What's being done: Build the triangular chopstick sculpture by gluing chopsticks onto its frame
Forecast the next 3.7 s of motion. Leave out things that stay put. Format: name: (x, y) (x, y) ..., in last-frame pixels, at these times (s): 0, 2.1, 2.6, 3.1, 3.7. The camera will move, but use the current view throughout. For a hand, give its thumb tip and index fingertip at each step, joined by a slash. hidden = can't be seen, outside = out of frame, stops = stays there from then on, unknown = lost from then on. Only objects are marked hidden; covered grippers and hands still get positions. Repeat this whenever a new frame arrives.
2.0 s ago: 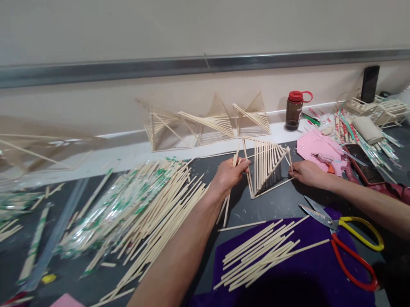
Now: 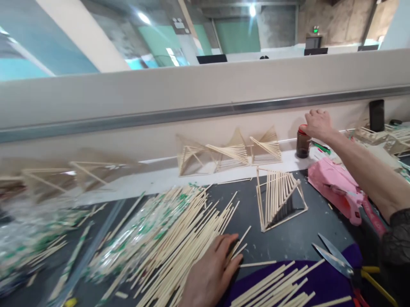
brown water bottle with red lid: (304, 142) (278, 282) outside outside outside
left hand: (235, 253)/(240, 241) outside/(259, 275) outside/(268, 299) unknown

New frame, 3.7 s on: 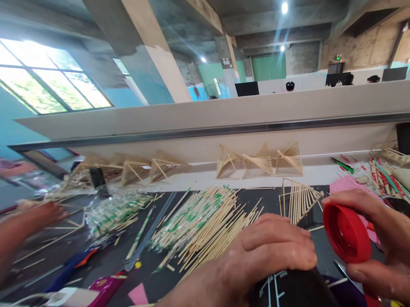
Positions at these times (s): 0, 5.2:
brown water bottle with red lid: (291, 288) (297, 241)
left hand: outside/(322, 271) (281, 289)/(308, 244)
right hand: (348, 263)/(337, 205) (321, 238)/(293, 211)

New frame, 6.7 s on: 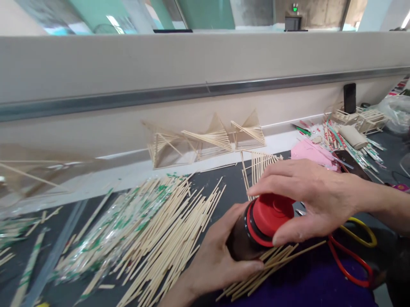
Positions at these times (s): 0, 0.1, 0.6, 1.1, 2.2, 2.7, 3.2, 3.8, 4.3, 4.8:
brown water bottle with red lid: (259, 226) (259, 222) (264, 213) (267, 217) (274, 240) (290, 242) (286, 169) (283, 122) (282, 123) (283, 126)
left hand: (266, 262)/(261, 207) (266, 258)/(261, 205) (273, 255)/(266, 198) (275, 261)/(271, 198) (274, 264)/(272, 208) (288, 261)/(281, 210) (241, 235)/(238, 210) (219, 226)/(218, 215) (215, 223)/(217, 217) (216, 220)/(217, 215)
right hand: (268, 246)/(250, 200) (264, 239)/(255, 192) (280, 242)/(257, 181) (286, 237)/(270, 185) (307, 261)/(284, 202) (306, 281)/(296, 213) unknown

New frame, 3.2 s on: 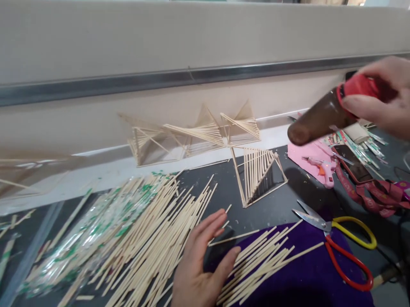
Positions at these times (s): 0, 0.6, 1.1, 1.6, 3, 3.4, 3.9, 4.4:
brown water bottle with red lid: (285, 153) (285, 114) (284, 111) (276, 123) stops
wooden chopstick: (297, 255) (297, 255) (297, 255) (297, 255) (260, 228) (261, 230) (261, 231) (261, 237)
left hand: (231, 244)/(226, 217) (207, 233)/(205, 221) (202, 229)/(205, 222) (203, 227)/(205, 221) (263, 303)/(272, 293) (189, 288)/(194, 276) (171, 279)/(173, 280) (173, 261)/(182, 249)

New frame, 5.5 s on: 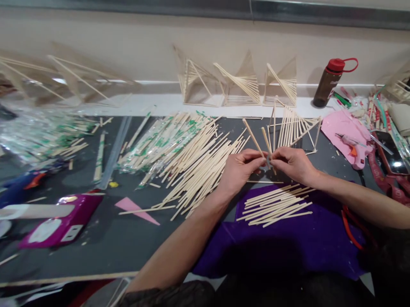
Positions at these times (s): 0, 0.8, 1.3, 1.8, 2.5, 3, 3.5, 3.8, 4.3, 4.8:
wooden chopstick: (268, 149) (269, 150) (272, 197) (274, 203) stops
wooden chopstick: (256, 142) (273, 141) (264, 147) (285, 152) (286, 113) (277, 123) (277, 124) (277, 126) (277, 130) (274, 131)
left hand: (267, 160)/(269, 159) (270, 166)/(273, 160) (268, 162)/(270, 155) (283, 174)/(289, 172) (270, 151)/(273, 144) (270, 155)/(272, 147) (271, 155)/(273, 147) (273, 157)/(275, 148) (274, 158)/(276, 151) (276, 156)/(276, 152)
right hand: (271, 162)/(272, 167) (273, 166)/(269, 170) (288, 196)/(290, 200) (290, 127)/(282, 130) (298, 61)/(295, 79) (277, 93)/(281, 92) (275, 99)/(280, 99) (274, 100)/(280, 100) (275, 102)/(280, 98) (279, 100)/(276, 103)

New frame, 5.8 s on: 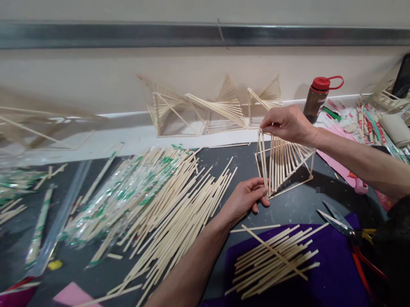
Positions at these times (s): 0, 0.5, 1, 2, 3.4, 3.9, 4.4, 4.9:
wooden chopstick: (264, 163) (264, 162) (264, 163) (264, 164) (280, 185) (319, 236) (320, 220) (318, 221)
left hand: (271, 189)/(271, 185) (270, 190)/(270, 191) (270, 189)/(270, 191) (270, 190)/(268, 192) (259, 180)/(258, 175) (317, 233)/(314, 225) (331, 231)/(319, 224) (328, 225)/(316, 219)
right hand: (266, 127)/(261, 133) (264, 128)/(262, 134) (264, 128)/(259, 131) (267, 129)/(264, 135) (279, 142)/(289, 154) (309, 200)/(316, 213) (391, 170)/(383, 175) (360, 177)/(362, 179)

